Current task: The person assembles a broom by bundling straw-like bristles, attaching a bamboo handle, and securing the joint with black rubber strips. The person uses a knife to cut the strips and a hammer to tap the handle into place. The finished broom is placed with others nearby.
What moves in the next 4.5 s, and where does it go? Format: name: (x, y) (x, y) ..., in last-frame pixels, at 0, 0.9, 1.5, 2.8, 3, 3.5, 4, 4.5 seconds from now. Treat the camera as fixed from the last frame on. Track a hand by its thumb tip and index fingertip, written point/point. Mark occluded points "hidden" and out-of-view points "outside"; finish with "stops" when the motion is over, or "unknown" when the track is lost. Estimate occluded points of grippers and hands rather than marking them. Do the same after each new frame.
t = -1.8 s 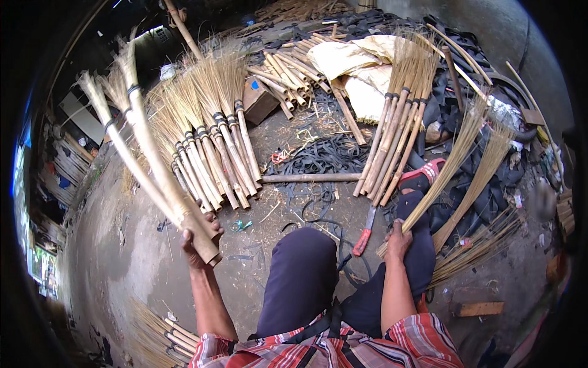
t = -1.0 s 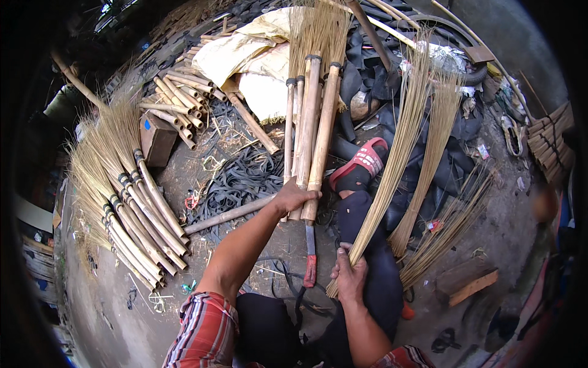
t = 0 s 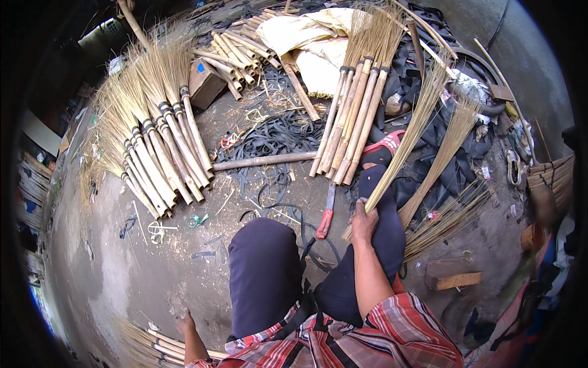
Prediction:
bundle of straw bristles: (407, 147) (392, 139) (396, 137) (428, 154) (434, 152) (421, 150) (422, 146) (409, 143)
pair of grayish bamboo-handled brooms: hidden outside outside (198, 89) (299, 59) (365, 91) (373, 105) (373, 105)
thin bamboo-handled broom: hidden hidden hidden (174, 164) (174, 164) (174, 164) (219, 180) (222, 192)
left hand: (190, 310)/(179, 319) (236, 364)/outside (227, 360)/(236, 363) (235, 212)/(229, 210) (288, 174)/(282, 171) (342, 154)/(331, 134) (230, 180)/(210, 163) (207, 234)/(199, 228)
right hand: (359, 201)/(359, 200) (362, 195)/(363, 198) (359, 199)/(360, 200) (371, 201)/(370, 200) (372, 203)/(371, 201) (365, 203)/(365, 202) stops

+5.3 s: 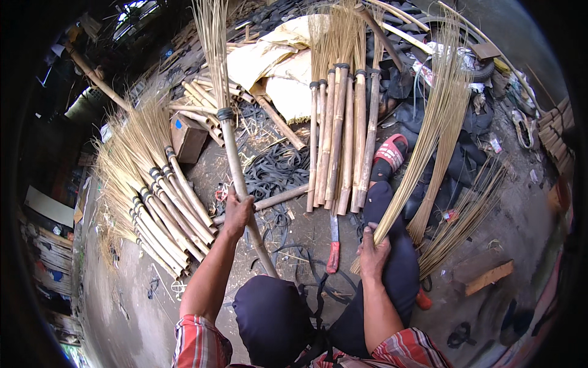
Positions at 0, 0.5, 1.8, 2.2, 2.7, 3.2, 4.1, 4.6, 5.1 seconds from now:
bundle of straw bristles: (418, 161) (421, 159) (376, 133) (380, 136) (381, 142) (382, 149) (399, 162) (401, 155) (421, 151)
thin bamboo-handled broom: (229, 138) (318, 114) hidden hidden hidden hidden hidden hidden hidden
bunch of thick bamboo-handled brooms: hidden hidden outside outside outside outside outside (118, 339) (223, 127)
left hand: (253, 197)/(244, 190) (311, 138)/(297, 126) outside outside outside outside outside (196, 352)/(191, 348) (270, 221)/(260, 211)

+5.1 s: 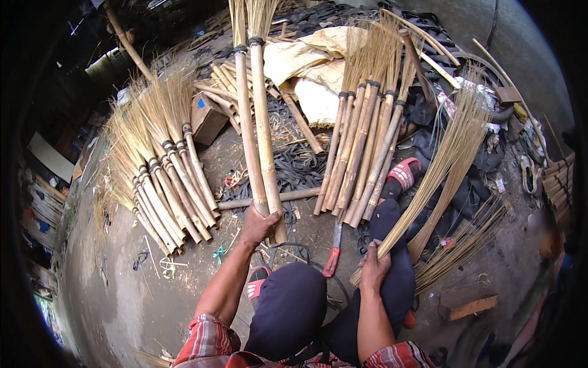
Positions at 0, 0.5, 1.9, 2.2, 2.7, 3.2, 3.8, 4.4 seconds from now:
bundle of straw bristles: (434, 177) (424, 182) (401, 159) (402, 169) (414, 166) (430, 172) (420, 182) (417, 179)
bunch of thick bamboo-handled brooms: (253, 115) (348, 125) (340, 128) (340, 128) (340, 128) (340, 128) (340, 128) hidden
pale bamboo-handled broom: outside outside outside outside (129, 320) (251, 151) (334, 134) hidden
bare bamboo handle: (204, 367) (204, 367) (204, 367) (203, 366) (158, 327) (270, 177) (343, 153) (311, 171)
left hand: (281, 215)/(272, 204) (335, 199)/(328, 188) (232, 363)/outside (227, 359)/(233, 367) (204, 345)/(193, 347) (272, 238)/(258, 225) (326, 193)/(318, 188) (305, 201)/(301, 203)

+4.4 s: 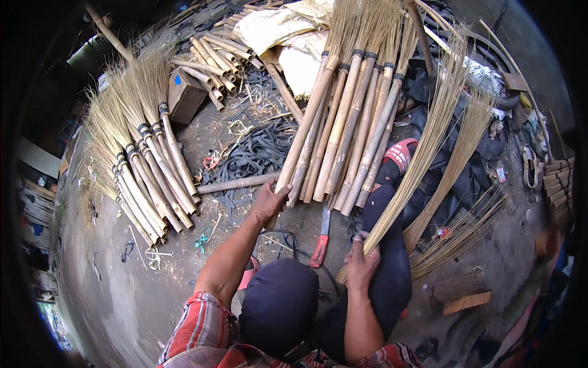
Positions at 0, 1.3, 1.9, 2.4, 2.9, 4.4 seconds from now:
bundle of straw bristles: (418, 166) (408, 148) (403, 150) (403, 158) (400, 171) (429, 180)
bare bamboo handle: (297, 149) (212, 111) stops
pair of bamboo-handled brooms: outside outside outside outside outside (216, 122)
left hand: (289, 185)/(285, 187) (197, 332)/(196, 340) outside outside outside (245, 240)/(239, 233)
right hand: (357, 238)/(359, 235) (359, 233)/(361, 231) (366, 227)/(368, 227) (368, 226)/(371, 227) (366, 230)/(369, 229) (364, 243)/(363, 240)

